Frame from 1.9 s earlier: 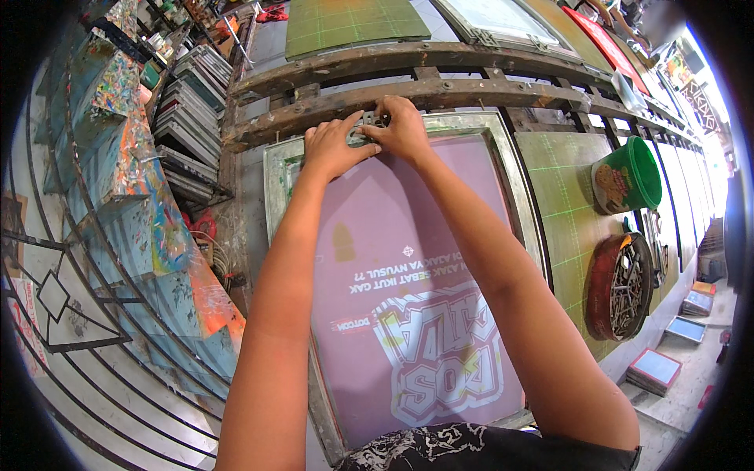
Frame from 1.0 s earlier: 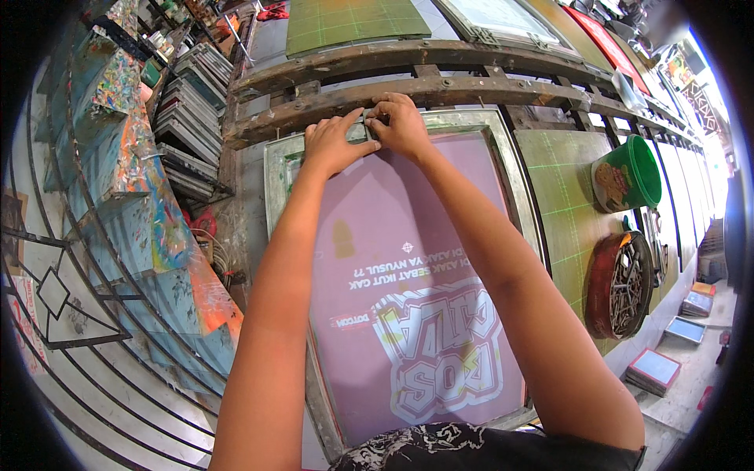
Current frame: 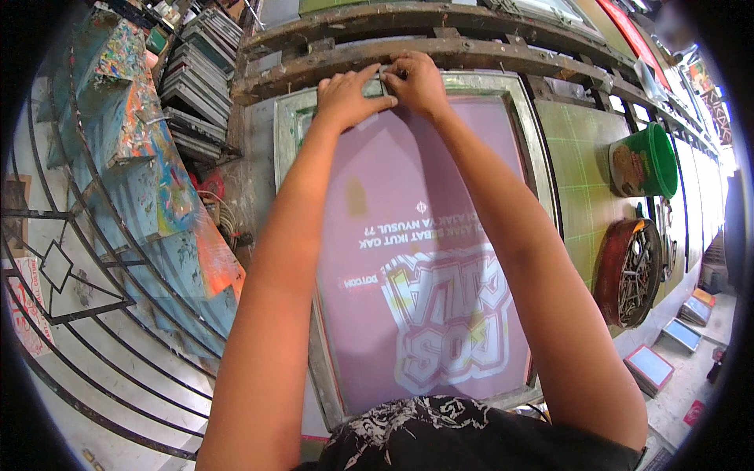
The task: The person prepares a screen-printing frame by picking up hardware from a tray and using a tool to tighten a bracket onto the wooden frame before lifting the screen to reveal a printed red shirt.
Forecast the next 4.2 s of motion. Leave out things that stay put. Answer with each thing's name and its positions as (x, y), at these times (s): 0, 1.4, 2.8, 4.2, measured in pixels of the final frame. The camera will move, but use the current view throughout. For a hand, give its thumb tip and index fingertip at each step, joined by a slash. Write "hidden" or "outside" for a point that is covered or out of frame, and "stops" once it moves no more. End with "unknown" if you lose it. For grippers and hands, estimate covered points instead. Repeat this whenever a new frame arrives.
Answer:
Y-shaped socket wrench: hidden hidden (634, 263) (601, 184)
left hand: (389, 105)/(370, 67) (388, 104)/(371, 65) (372, 101)/(358, 64) (381, 105)/(365, 68)
right hand: (381, 78)/(387, 71) (378, 75)/(384, 69) (631, 262)/(637, 263) (607, 187)/(602, 185)

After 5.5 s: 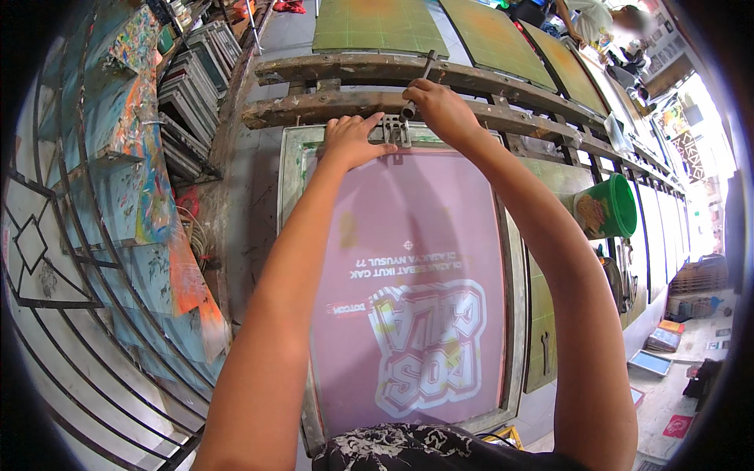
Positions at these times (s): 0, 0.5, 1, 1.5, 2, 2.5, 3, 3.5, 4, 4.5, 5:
Y-shaped socket wrench: (419, 87) (400, 96) (396, 96) (415, 81) (407, 89) (400, 95) (394, 97) (402, 101) (389, 91) (400, 102) (395, 93)
left hand: (395, 152)/(379, 114) (396, 152)/(375, 118) (395, 151)/(379, 113) (396, 151)/(378, 114) (394, 152)/(379, 115) (394, 151)/(378, 113) (391, 128)/(379, 120) (395, 126)/(384, 120) (397, 134)/(380, 117) (391, 124)/(382, 119) (403, 138)/(381, 114)
right hand: (418, 104)/(409, 98) (402, 107)/(391, 100) (390, 92)/(401, 81) (422, 68)/(422, 66) (411, 78)/(416, 76) (402, 87)/(407, 84) (394, 90)/(397, 89) (448, 86)/(458, 66) (390, 95)/(395, 89) (394, 90)/(381, 85) (384, 104)/(400, 90)

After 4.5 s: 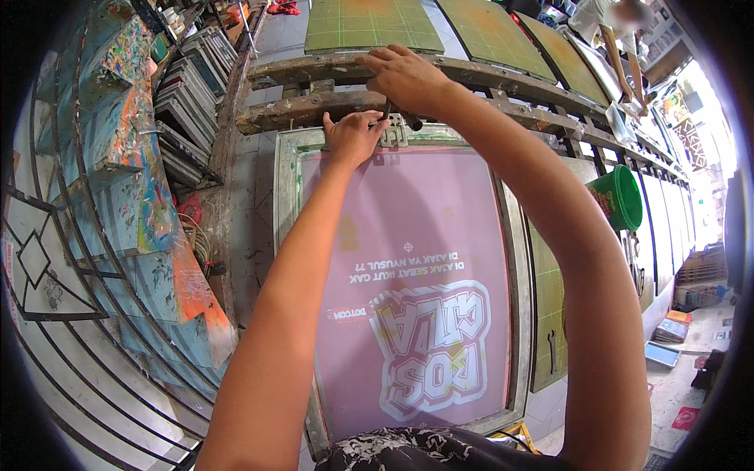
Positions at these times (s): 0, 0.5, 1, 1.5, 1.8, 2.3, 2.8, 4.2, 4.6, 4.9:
Y-shaped socket wrench: (395, 100) (388, 91) (392, 88) (400, 88) (395, 96) (387, 91) (384, 88) (407, 80) (406, 101) (399, 96)
left hand: (386, 123)/(377, 118) (399, 137)/(376, 113) stops
right hand: (387, 89)/(373, 84) (378, 103)/(393, 88) (389, 108)/(395, 103) (397, 101)/(391, 93) (396, 112)/(391, 105) (397, 105)/(393, 101) (388, 100)/(390, 93) (399, 97)/(404, 86) (410, 110)/(409, 103) (404, 110)/(404, 99)

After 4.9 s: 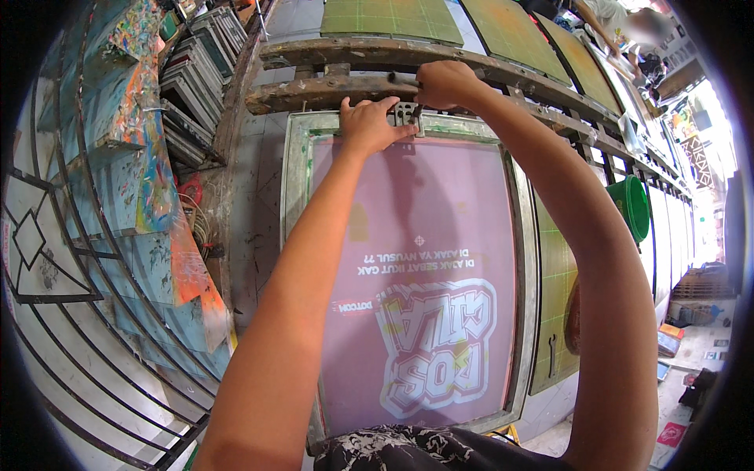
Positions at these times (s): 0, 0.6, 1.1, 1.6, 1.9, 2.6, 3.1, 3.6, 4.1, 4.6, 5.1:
Y-shaped socket wrench: (421, 86) (422, 96) (402, 88) (434, 87) (432, 91) (428, 84) (423, 81) (423, 91) (401, 87) (412, 91) (401, 84)
right hand: (425, 101)/(425, 89) (420, 97)/(419, 98) (410, 96)/(411, 90) (433, 95)/(427, 89) (437, 95)/(431, 96) (425, 91)/(432, 85) (424, 97)/(432, 87) (426, 96)/(422, 90) (409, 94)/(410, 87) stops

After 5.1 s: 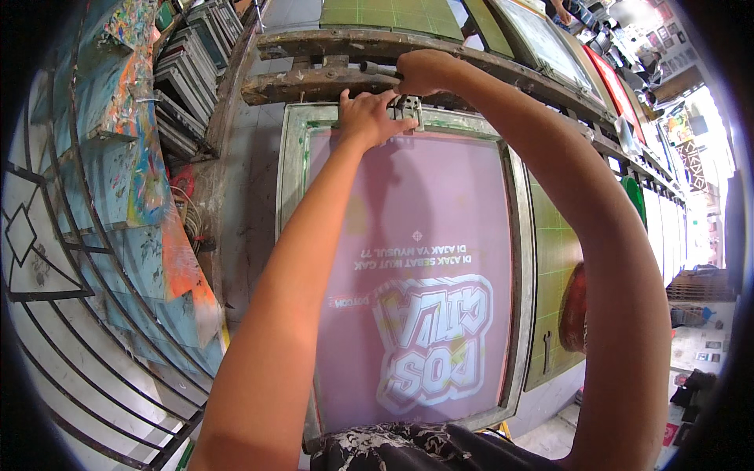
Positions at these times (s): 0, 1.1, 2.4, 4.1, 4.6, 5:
Y-shaped socket wrench: (401, 75) (430, 85) (418, 79) (430, 80) (428, 84) (419, 74)
right hand: (406, 88)/(415, 82) (432, 91)/(422, 86) (421, 81)/(423, 74) (429, 94)/(423, 82) (427, 89)/(431, 84) (426, 85)/(429, 81)

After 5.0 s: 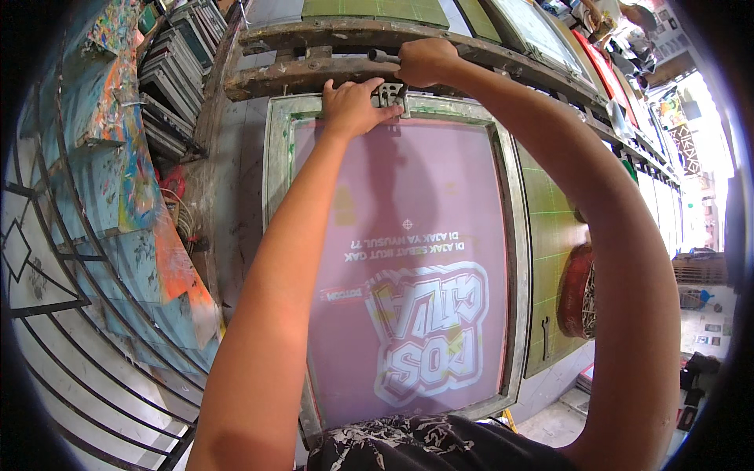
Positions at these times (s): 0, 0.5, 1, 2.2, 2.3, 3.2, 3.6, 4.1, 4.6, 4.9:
screen-printing frame with pink mesh: (406, 256) (406, 256) (406, 256) (406, 256) (406, 256) (385, 252) (400, 265) (389, 268) (404, 277) (407, 274)
Y-shaped socket wrench: (403, 62) (392, 65) (395, 81) (397, 63) (401, 62) (557, 328) (596, 314) (577, 315) (593, 313) (593, 313)
left hand: (404, 112)/(380, 81) (404, 114)/(377, 82) (406, 114)/(374, 81) (402, 113)/(377, 82) (403, 113)/(380, 82) (293, 410)/(290, 392) (297, 402)/(289, 384) (295, 401)/(291, 387) (300, 401)/(295, 386) (303, 400)/(300, 391)
right hand: (411, 73)/(414, 69) (393, 71)/(395, 61) (400, 77)/(395, 74) (406, 75)/(411, 70) (409, 76)/(412, 71) (553, 331)/(562, 311) (587, 312)/(597, 298) (561, 324)/(571, 309) (515, 365)/(507, 366) (510, 361)/(503, 364)

